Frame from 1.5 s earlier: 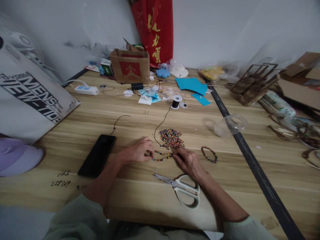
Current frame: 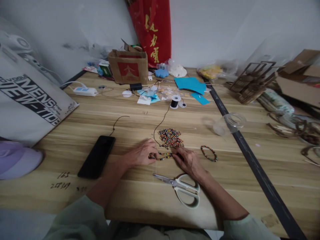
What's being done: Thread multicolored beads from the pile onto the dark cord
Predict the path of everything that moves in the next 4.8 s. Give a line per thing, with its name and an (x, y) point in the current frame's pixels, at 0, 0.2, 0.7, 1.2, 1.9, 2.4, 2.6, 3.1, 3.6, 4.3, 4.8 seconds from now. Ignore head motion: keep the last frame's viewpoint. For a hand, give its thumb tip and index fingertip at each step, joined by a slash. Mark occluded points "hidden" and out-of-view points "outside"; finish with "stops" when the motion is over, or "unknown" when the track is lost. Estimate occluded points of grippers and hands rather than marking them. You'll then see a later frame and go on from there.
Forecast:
left hand: (156, 160)/(156, 161) (157, 160)/(158, 161) (156, 156)/(159, 158) (159, 158)/(161, 158) (161, 157)/(162, 157) (162, 157)/(163, 157) (164, 157)/(164, 157) (164, 156)/(165, 157) (162, 158)/(163, 159) (157, 158)/(160, 161) (158, 158)/(161, 159)

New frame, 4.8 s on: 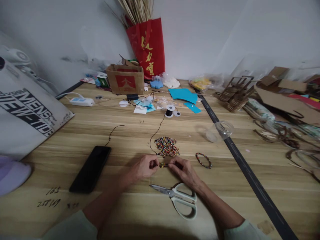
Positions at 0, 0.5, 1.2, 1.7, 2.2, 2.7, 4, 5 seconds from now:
left hand: (155, 168)/(158, 169) (156, 168)/(158, 170) (162, 166)/(164, 166) (160, 164)/(164, 165) (160, 164)/(164, 164) (160, 164)/(164, 164) (150, 154)/(151, 156) (157, 148)/(158, 147)
right hand: (170, 165)/(171, 169) (169, 164)/(171, 168) (170, 163)/(171, 167) (170, 163)/(170, 165) (169, 164)/(169, 162) stops

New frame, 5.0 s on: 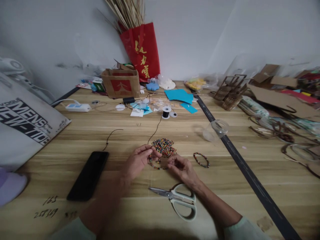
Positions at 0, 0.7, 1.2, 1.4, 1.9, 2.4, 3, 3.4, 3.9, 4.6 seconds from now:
multicolored beaded cord: (158, 167) (160, 164) (155, 164) (158, 167) (163, 169) (169, 171) (167, 172) (166, 172) stops
left hand: (154, 151)/(155, 150) (150, 147)/(148, 145) (144, 144)/(142, 146) (154, 152)/(151, 154) (167, 162)/(164, 167) (172, 168)/(170, 172) (170, 172)/(166, 166) (168, 169)/(165, 169) (168, 169)/(165, 168) (168, 172)/(164, 169)
right hand: (167, 165)/(168, 164) (180, 160)/(180, 158) (170, 164)/(171, 163) (170, 165)/(171, 162) (168, 168)/(170, 166) (166, 170)/(167, 171) (167, 167)/(169, 169) stops

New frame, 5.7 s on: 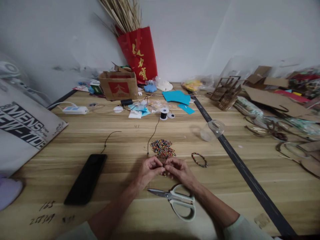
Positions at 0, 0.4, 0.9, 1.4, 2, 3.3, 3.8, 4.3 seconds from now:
left hand: (167, 170)/(161, 168) (169, 171)/(162, 170) (169, 170)/(162, 168) (168, 170)/(161, 168) (167, 167)/(164, 169) (164, 166)/(162, 169) (164, 164)/(160, 166) (166, 166)/(162, 169)

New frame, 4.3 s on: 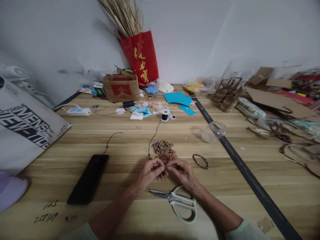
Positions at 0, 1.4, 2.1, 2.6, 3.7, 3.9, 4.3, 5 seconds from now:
multicolored beaded cord: (163, 177) (161, 170) (159, 167) (159, 169) (160, 183) stops
left hand: (168, 167)/(163, 170) (162, 162)/(158, 164) (164, 169)/(163, 170) (165, 169)/(163, 170) (169, 172)/(165, 174) (168, 172)/(164, 174) (167, 173)/(164, 175) (168, 176)/(164, 176)

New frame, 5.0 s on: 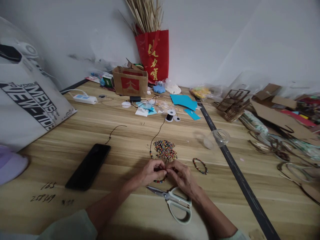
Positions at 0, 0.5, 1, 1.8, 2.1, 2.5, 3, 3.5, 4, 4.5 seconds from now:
multicolored beaded cord: (159, 181) (160, 183) (158, 181) (159, 181) (159, 182) (162, 174) (165, 178) stops
left hand: (169, 174)/(165, 174) (168, 174)/(163, 174) (166, 169)/(163, 172) (165, 169)/(162, 172) (167, 171)/(164, 171) (162, 171)/(167, 170) (162, 173)/(164, 173) (164, 174)/(167, 170) (162, 171)/(165, 174) (167, 173)/(163, 173)

